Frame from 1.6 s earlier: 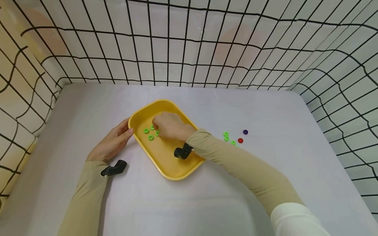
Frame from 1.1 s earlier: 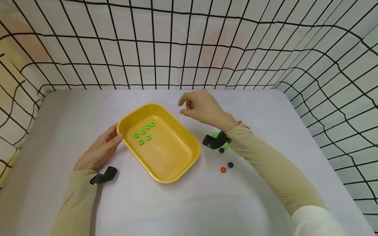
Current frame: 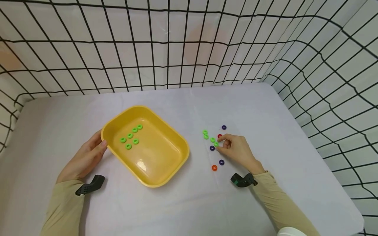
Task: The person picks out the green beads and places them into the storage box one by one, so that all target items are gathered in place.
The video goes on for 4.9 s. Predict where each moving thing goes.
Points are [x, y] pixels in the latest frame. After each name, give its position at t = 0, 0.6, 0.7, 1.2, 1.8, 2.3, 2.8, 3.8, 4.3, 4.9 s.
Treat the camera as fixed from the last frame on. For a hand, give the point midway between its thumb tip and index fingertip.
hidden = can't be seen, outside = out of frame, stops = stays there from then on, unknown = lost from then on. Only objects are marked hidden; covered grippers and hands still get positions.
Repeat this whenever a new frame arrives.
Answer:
green ring bead: [217, 144] [216, 144] [216, 144] [216, 143] [199, 124] [151, 117] [138, 131] [140, 136] stops
right hand: [220, 145] [219, 145] [219, 145] [220, 144] [201, 125] [155, 118] [142, 131] [145, 135] [145, 135] [162, 111]

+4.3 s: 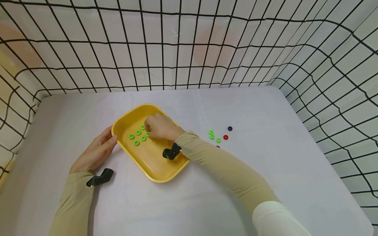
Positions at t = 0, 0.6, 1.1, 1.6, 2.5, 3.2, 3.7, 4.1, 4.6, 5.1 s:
green ring bead: [211, 132] [211, 132] [211, 132] hidden hidden hidden hidden hidden hidden [150, 123]
right hand: [153, 133] [170, 110] [205, 122] [211, 131] [216, 133] [215, 132] [207, 124] [187, 117] [167, 118] [156, 124]

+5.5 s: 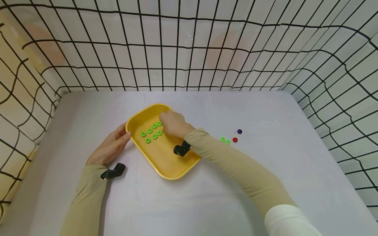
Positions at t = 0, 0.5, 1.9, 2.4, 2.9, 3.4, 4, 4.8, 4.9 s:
green ring bead: [223, 140] [223, 140] [223, 140] [223, 140] [223, 139] [223, 138] [224, 135] [151, 134] [151, 136]
right hand: [167, 126] [167, 128] [200, 110] [227, 135] [225, 140] [224, 139] [225, 135] [153, 139] [152, 143]

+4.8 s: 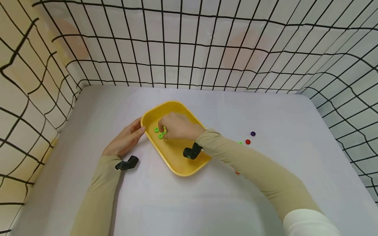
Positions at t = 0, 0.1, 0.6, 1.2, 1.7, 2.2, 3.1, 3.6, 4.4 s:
green ring bead: [165, 131] [164, 133] [165, 141] stops
green ring bead: [240, 143] [240, 143] [240, 143] [240, 143] [240, 143] [240, 143] [240, 144] [239, 144] [238, 135]
right hand: [166, 136] [165, 139] [167, 144] [168, 145] [173, 132] [224, 134] [244, 146] [242, 145] [240, 136]

